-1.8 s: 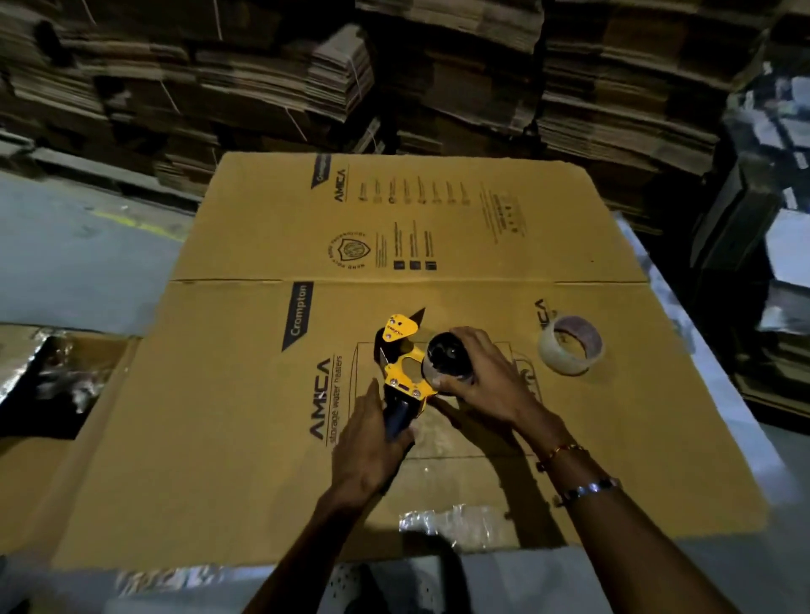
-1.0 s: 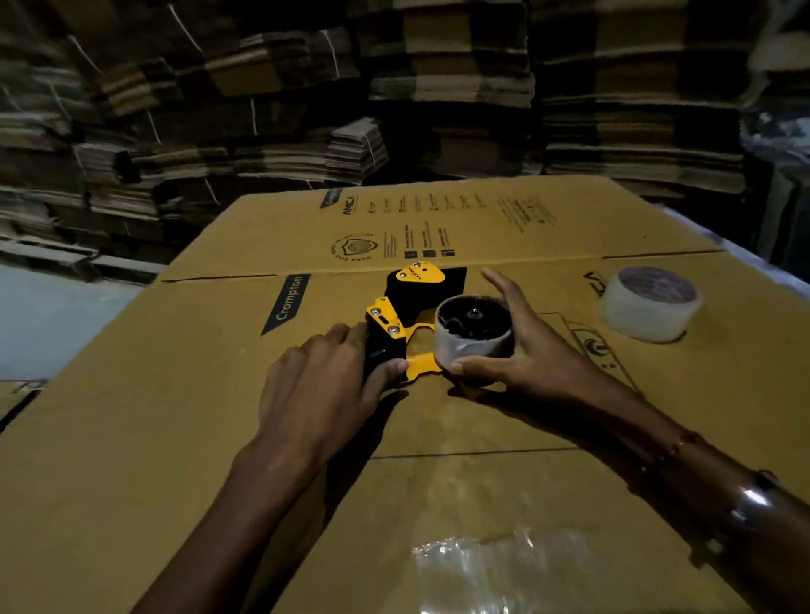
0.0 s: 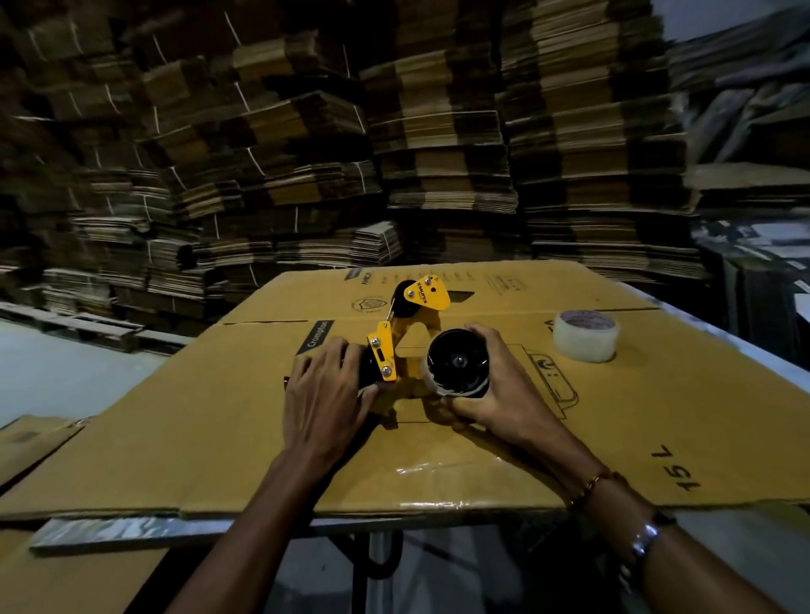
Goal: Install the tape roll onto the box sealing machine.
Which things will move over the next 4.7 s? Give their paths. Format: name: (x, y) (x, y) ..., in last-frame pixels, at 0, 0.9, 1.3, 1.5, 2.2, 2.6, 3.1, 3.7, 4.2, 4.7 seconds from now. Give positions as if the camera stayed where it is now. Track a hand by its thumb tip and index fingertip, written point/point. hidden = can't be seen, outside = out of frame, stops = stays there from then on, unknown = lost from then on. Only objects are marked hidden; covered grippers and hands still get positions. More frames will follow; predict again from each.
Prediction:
yellow and black tape dispenser: (402, 348) (400, 346) (399, 351) (394, 363) (383, 371) (388, 365) stops
used-up tape roll core: (457, 365) (456, 365) (457, 355) (453, 365) (439, 379) (431, 393) stops
left hand: (371, 393)/(351, 360) (373, 385)/(352, 348) (386, 379)/(357, 359) (391, 378)/(365, 382) (378, 373)/(363, 368) (388, 385)/(372, 365) (455, 441)/(403, 344) (453, 436)/(405, 349) (457, 442)/(410, 351) (455, 441)/(414, 352)
right hand: (447, 402)/(464, 324) (444, 405)/(467, 318) (437, 389)/(471, 317) (445, 376)/(473, 318) (438, 385)/(451, 336) (424, 410)/(440, 348) (420, 421)/(438, 348) (421, 428)/(445, 345) (415, 429)/(435, 364) (423, 428)/(438, 369)

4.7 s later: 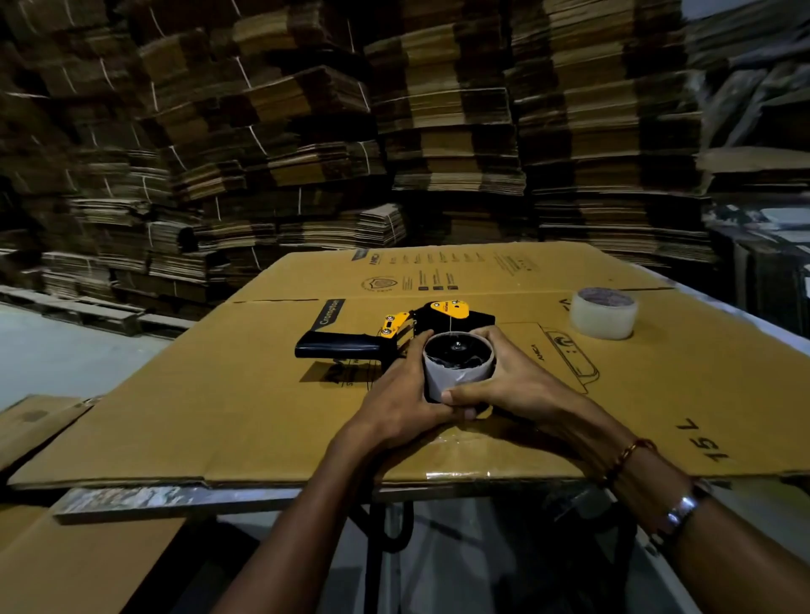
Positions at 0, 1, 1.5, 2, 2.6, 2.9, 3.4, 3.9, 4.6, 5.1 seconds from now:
left hand: (478, 415)/(433, 327) (463, 409)/(437, 330) (462, 412)/(437, 329) (461, 413)/(441, 331) (470, 416)/(442, 340) (463, 417)/(441, 338) (468, 417)/(442, 334) (469, 415)/(443, 332) (469, 418)/(445, 338) (474, 418)/(449, 338)
right hand: (446, 401)/(459, 343) (446, 393)/(456, 338) (446, 401)/(457, 332) (445, 397)/(459, 331) (439, 400)/(465, 312) (437, 398)/(453, 316) (444, 390)/(462, 316) (442, 392)/(459, 315) (441, 394)/(470, 297) (442, 389)/(469, 303)

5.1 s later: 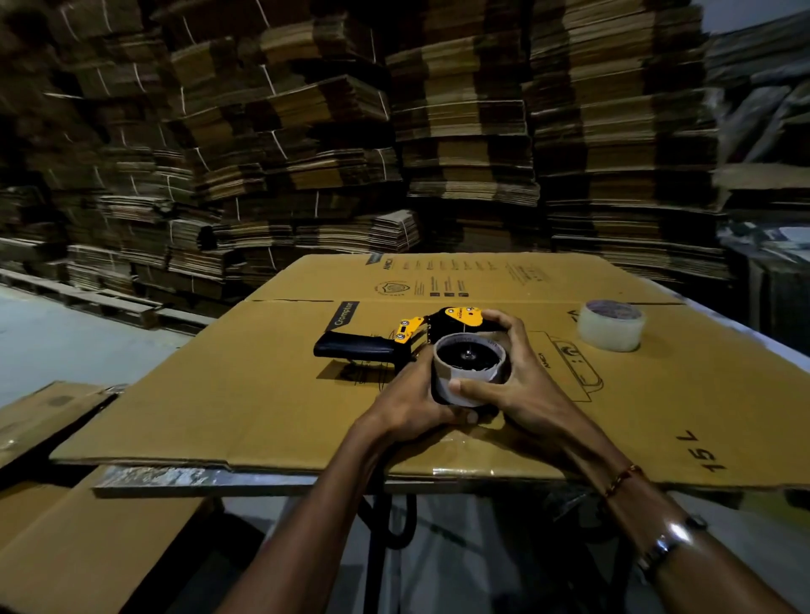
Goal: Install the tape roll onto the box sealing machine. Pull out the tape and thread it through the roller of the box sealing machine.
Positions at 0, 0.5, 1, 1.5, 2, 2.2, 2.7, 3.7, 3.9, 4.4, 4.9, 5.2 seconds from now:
used-up tape roll core: (468, 367) (468, 365) (469, 365) (468, 364) (466, 365) (469, 364) (464, 361) (463, 356) (466, 357) (473, 357) (533, 313) (562, 336)
right hand: (451, 390)/(480, 310) (451, 399)/(467, 331) (453, 390)/(470, 333) (448, 400)/(470, 333) (447, 399)/(467, 336) (453, 399)/(467, 339) (438, 391)/(470, 325) (434, 393)/(476, 312) (443, 385)/(468, 321) (458, 385)/(465, 321) (518, 311)/(522, 299) (537, 350)/(564, 306)

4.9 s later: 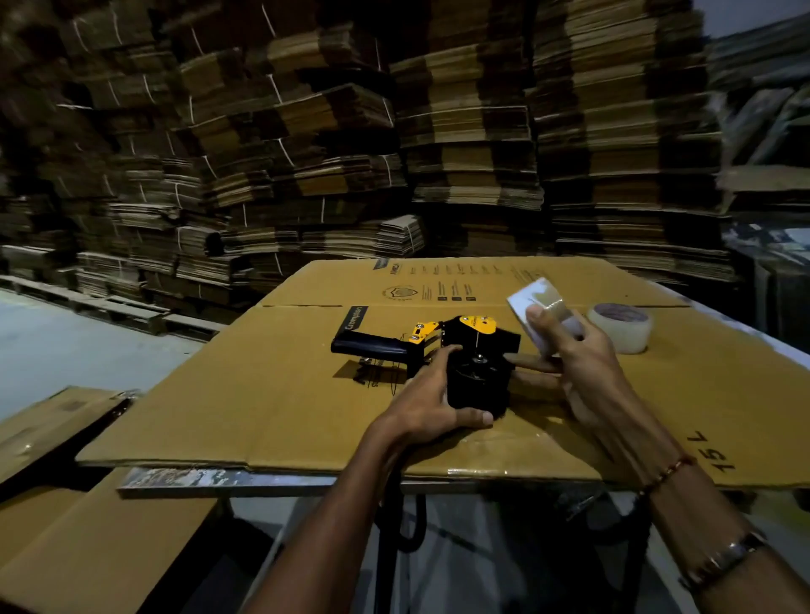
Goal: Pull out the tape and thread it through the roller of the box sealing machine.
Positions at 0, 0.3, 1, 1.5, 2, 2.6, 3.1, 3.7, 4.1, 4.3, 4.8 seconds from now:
used-up tape roll core: (544, 317) (572, 339) (611, 380) stops
full clear tape roll: (621, 328) (621, 328) (621, 328) (620, 327) (622, 310) (533, 312) (515, 336) (479, 348) stops
left hand: (498, 422)/(465, 348) (499, 422)/(463, 350) (501, 406)/(462, 339) (497, 398)/(461, 334) (495, 400)/(460, 333) (477, 400)/(446, 350) (488, 402)/(453, 346) (490, 408)/(454, 347) (495, 404)/(459, 332) (491, 402)/(457, 324) (489, 403)/(450, 327)
right hand: (528, 314)/(531, 303) (547, 352)/(572, 310) (629, 338)/(674, 320) (605, 343)/(633, 310) (608, 306)/(621, 300) (557, 280)/(522, 299) (494, 347)/(541, 298) (456, 381)/(503, 296) (470, 387)/(491, 314) (464, 384)/(490, 319) (453, 380)/(493, 315)

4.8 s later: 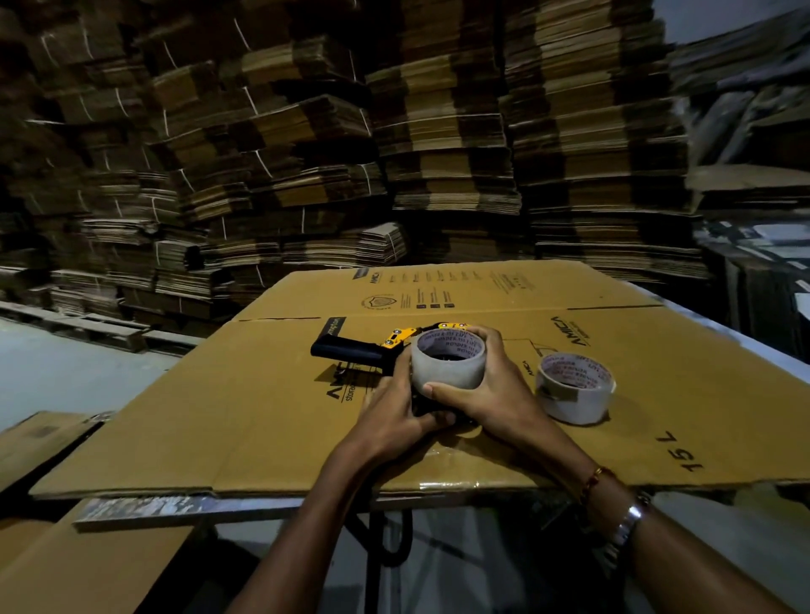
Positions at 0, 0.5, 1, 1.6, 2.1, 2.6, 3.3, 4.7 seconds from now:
left hand: (461, 414)/(422, 337) (459, 414)/(420, 339) (460, 415)/(421, 339) (461, 415)/(425, 339) (460, 415)/(423, 342) (462, 415)/(427, 343) (452, 425)/(431, 353) (452, 430)/(428, 341)
right hand: (424, 392)/(463, 324) (431, 397)/(465, 320) (445, 389)/(461, 331) (435, 388)/(469, 336) (444, 397)/(459, 332) (445, 394)/(459, 335) (424, 399)/(460, 329) (434, 399)/(447, 333)

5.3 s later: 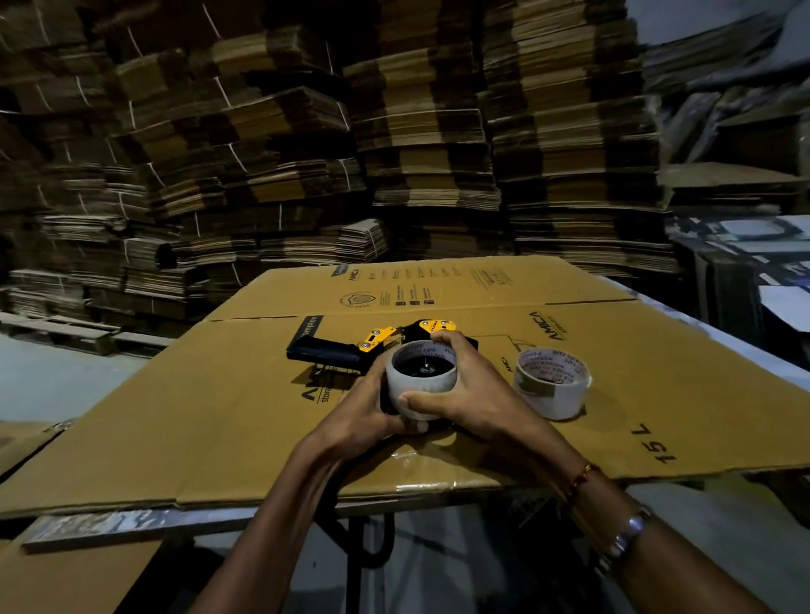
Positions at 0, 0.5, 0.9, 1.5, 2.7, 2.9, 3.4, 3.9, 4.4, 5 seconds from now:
left hand: (422, 429)/(413, 350) (438, 430)/(416, 361) (439, 436)/(412, 357) (431, 440)/(414, 356) (445, 432)/(414, 358) (445, 431)/(417, 359) (444, 434)/(414, 360) (444, 435)/(415, 363) (441, 435)/(410, 361) (443, 427)/(411, 362)
right hand: (402, 398)/(428, 329) (418, 411)/(430, 329) (410, 416)/(430, 337) stops

